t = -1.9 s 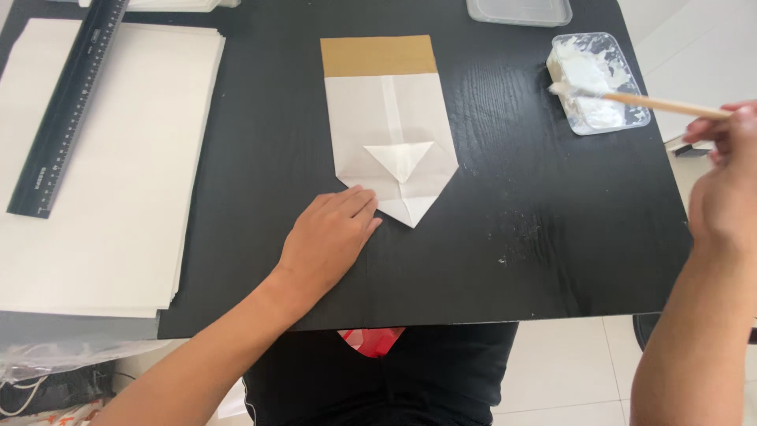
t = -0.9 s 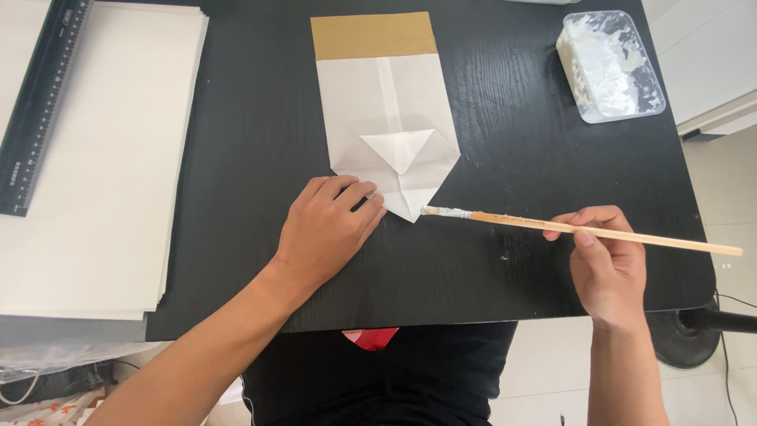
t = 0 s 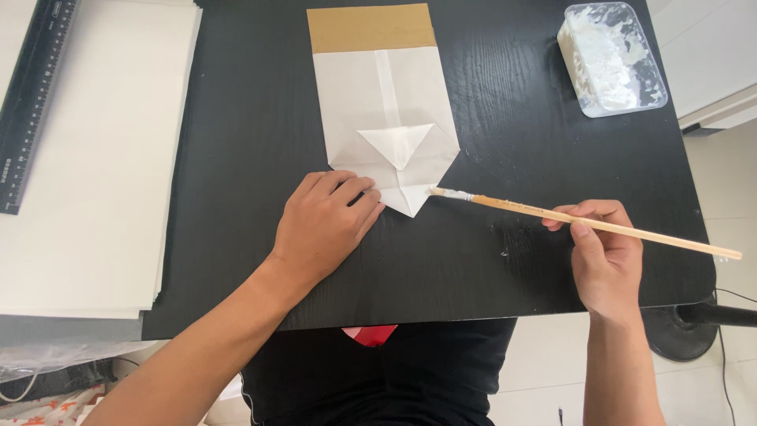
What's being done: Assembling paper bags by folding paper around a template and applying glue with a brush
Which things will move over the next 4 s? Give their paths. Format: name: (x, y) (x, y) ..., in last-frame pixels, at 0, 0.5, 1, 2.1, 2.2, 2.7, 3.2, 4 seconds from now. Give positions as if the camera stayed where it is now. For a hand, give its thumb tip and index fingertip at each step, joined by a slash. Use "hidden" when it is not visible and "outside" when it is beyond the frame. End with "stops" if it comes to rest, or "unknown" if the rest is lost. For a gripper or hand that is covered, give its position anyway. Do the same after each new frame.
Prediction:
long wooden glue brush: (582, 221) (579, 235) (586, 225) (594, 225) (591, 231) (610, 202) (570, 186) (551, 190)
left hand: (376, 198)/(369, 198) (377, 196)/(368, 199) (377, 199)/(369, 199) (375, 198)/(368, 200) (376, 198)/(368, 200) (374, 197)/(366, 199) (375, 202)/(364, 182) (375, 201)/(371, 171)
right hand: (576, 220)/(572, 214) (570, 235)/(564, 228) (575, 225)/(574, 216) (575, 221)/(574, 214) (573, 230)/(572, 222) (614, 200)/(602, 195) (532, 183)/(534, 178) (498, 185)/(499, 185)

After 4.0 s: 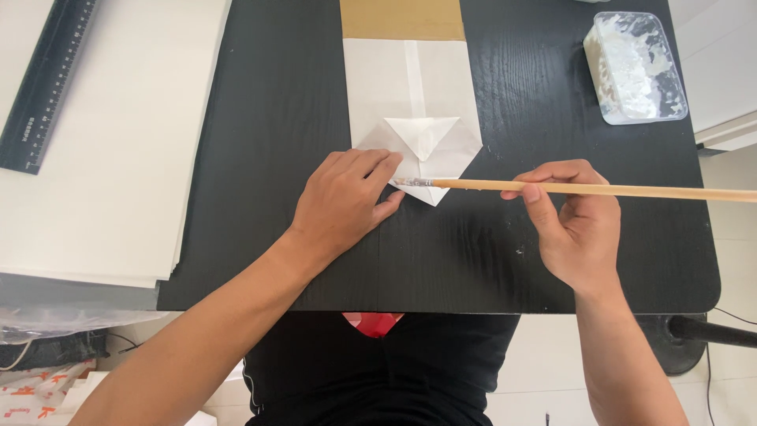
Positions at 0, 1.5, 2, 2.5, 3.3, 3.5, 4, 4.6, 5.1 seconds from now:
long wooden glue brush: (580, 188) (578, 189) (620, 168) (569, 95) (505, 92) (503, 94) (508, 95) (502, 94) (512, 92)
left hand: (397, 190)/(397, 160) (396, 186)/(402, 151) (373, 186)/(386, 149) (326, 160)/(359, 137) (319, 154)/(356, 131) stops
right hand: (527, 180)/(527, 181) (526, 181)/(528, 183) (616, 160)/(615, 156) (547, 88)/(536, 103) (483, 94)/(471, 104) (481, 98)/(469, 107) (483, 97)/(470, 109) (478, 96)/(465, 106) (491, 89)/(478, 104)

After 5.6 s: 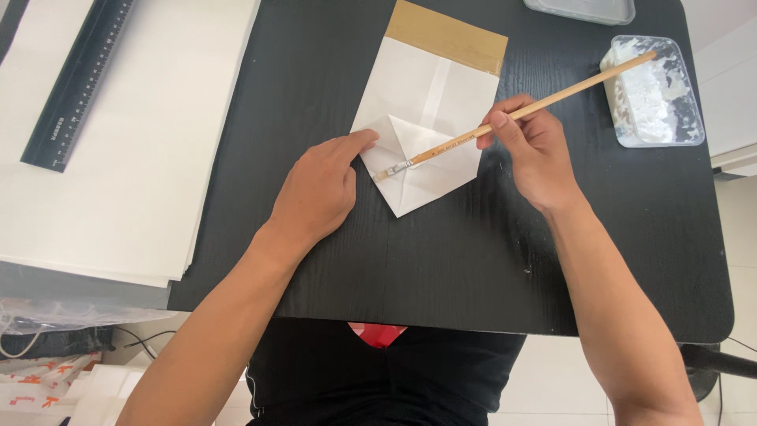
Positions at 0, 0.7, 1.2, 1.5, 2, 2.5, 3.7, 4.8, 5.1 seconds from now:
long wooden glue brush: (516, 116) (594, 99) (631, 211) (639, 232) (621, 246) (614, 272) (605, 282) (602, 281) (595, 287)
left hand: (334, 162)/(372, 142) (333, 169)/(374, 142) (358, 186)/(394, 193) (359, 194)/(400, 204) (362, 196)/(402, 204) (353, 205)/(409, 209) (360, 200)/(413, 200) stops
right hand: (492, 113)/(480, 125) (599, 84)/(580, 98) (620, 206)/(623, 202) (631, 224)/(630, 226) (607, 239)/(606, 236) (603, 267)/(602, 260) (592, 272)/(588, 269) (589, 273)/(587, 267) (581, 282)/(580, 278)

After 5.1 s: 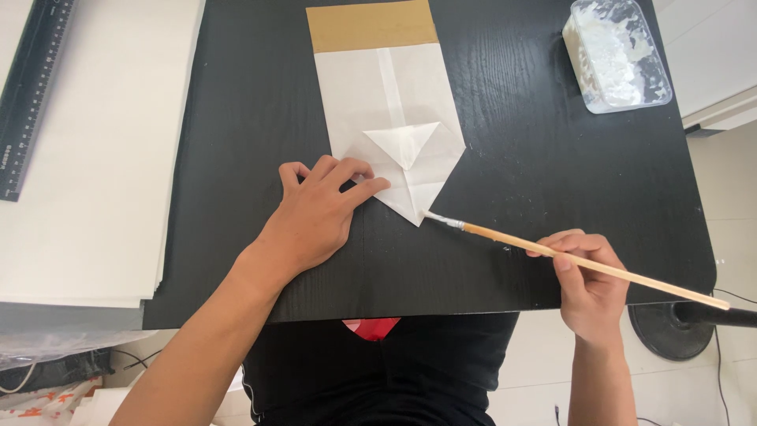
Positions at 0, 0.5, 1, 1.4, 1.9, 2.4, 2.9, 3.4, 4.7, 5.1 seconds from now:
long wooden glue brush: (572, 258) (582, 251) (582, 252) (582, 250) (584, 248) (570, 263) (582, 248) (574, 264) (477, 72) (472, 77)
left hand: (334, 195)/(384, 189) (330, 196)/(383, 191) (330, 195)/(383, 190) (328, 197)/(382, 190) (331, 199)/(383, 188) (325, 196)/(380, 188) (324, 197)/(381, 186) (321, 197)/(378, 184) (285, 168)/(333, 143) (285, 168)/(333, 143)
right hand: (558, 255)/(557, 252) (566, 242)/(563, 238) (565, 246)/(565, 239) (567, 243)/(564, 235) (569, 238)/(568, 235) (555, 258)/(551, 257) (569, 239)/(567, 235) (563, 259)/(560, 257) (427, 93)/(421, 100) (421, 99)/(414, 107)

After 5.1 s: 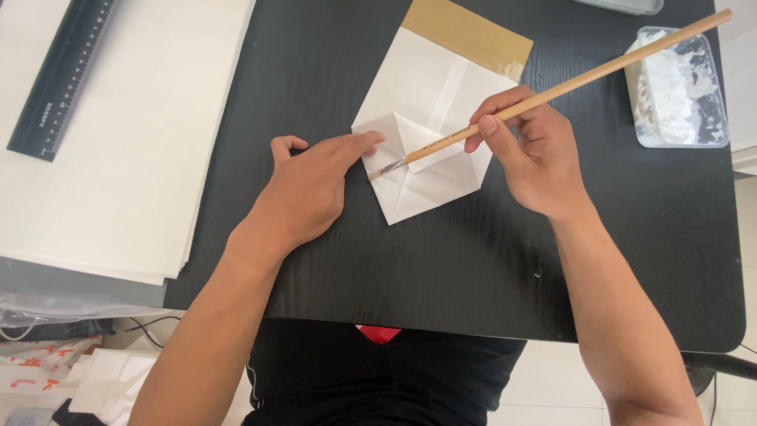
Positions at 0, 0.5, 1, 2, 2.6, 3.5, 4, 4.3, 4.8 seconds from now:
long wooden glue brush: (542, 98) (541, 104) (551, 106) (545, 108) (550, 112) (546, 114) (551, 118) (540, 121) (555, 121)
right hand: (482, 114)/(472, 121) (479, 128)/(471, 140) (487, 122)/(477, 135) (483, 125)/(475, 133) (480, 137)/(472, 143) (477, 139)/(468, 145) (475, 135)/(465, 139) (473, 144)/(467, 154) (474, 131)/(466, 134)

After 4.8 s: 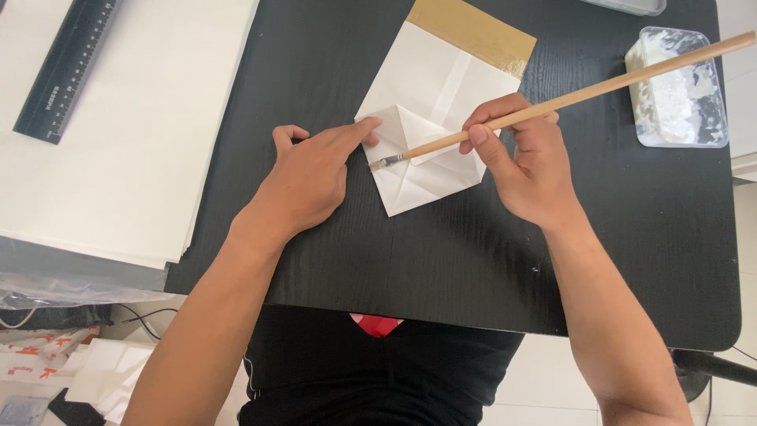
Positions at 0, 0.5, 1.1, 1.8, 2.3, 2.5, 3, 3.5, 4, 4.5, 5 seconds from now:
white paper bag with brown top band: (440, 104) (441, 104) (440, 105) (442, 112) (444, 115) (442, 115) (434, 130) (433, 131) (431, 130) (429, 127) (426, 122)
long wooden glue brush: (556, 104) (558, 109) (555, 110) outside outside (730, 187) stops
left hand: (326, 160)/(376, 124) (329, 159)/(376, 125) (328, 159)/(377, 125) (330, 177)/(401, 153) (332, 179)/(401, 158) (332, 182)/(401, 159) (376, 189)/(419, 186) (402, 210)/(427, 221) (400, 207)/(427, 221) (398, 202)/(424, 220) (376, 183)/(431, 175)
right hand: (476, 124)/(468, 126) (471, 147)/(463, 156) (472, 147)/(464, 155) outside (712, 173)/(742, 151) (684, 207)/(729, 178) (478, 277)/(486, 267) (457, 253)/(461, 258) (452, 252)/(455, 258) (461, 227)/(464, 227) (454, 183)/(455, 182)

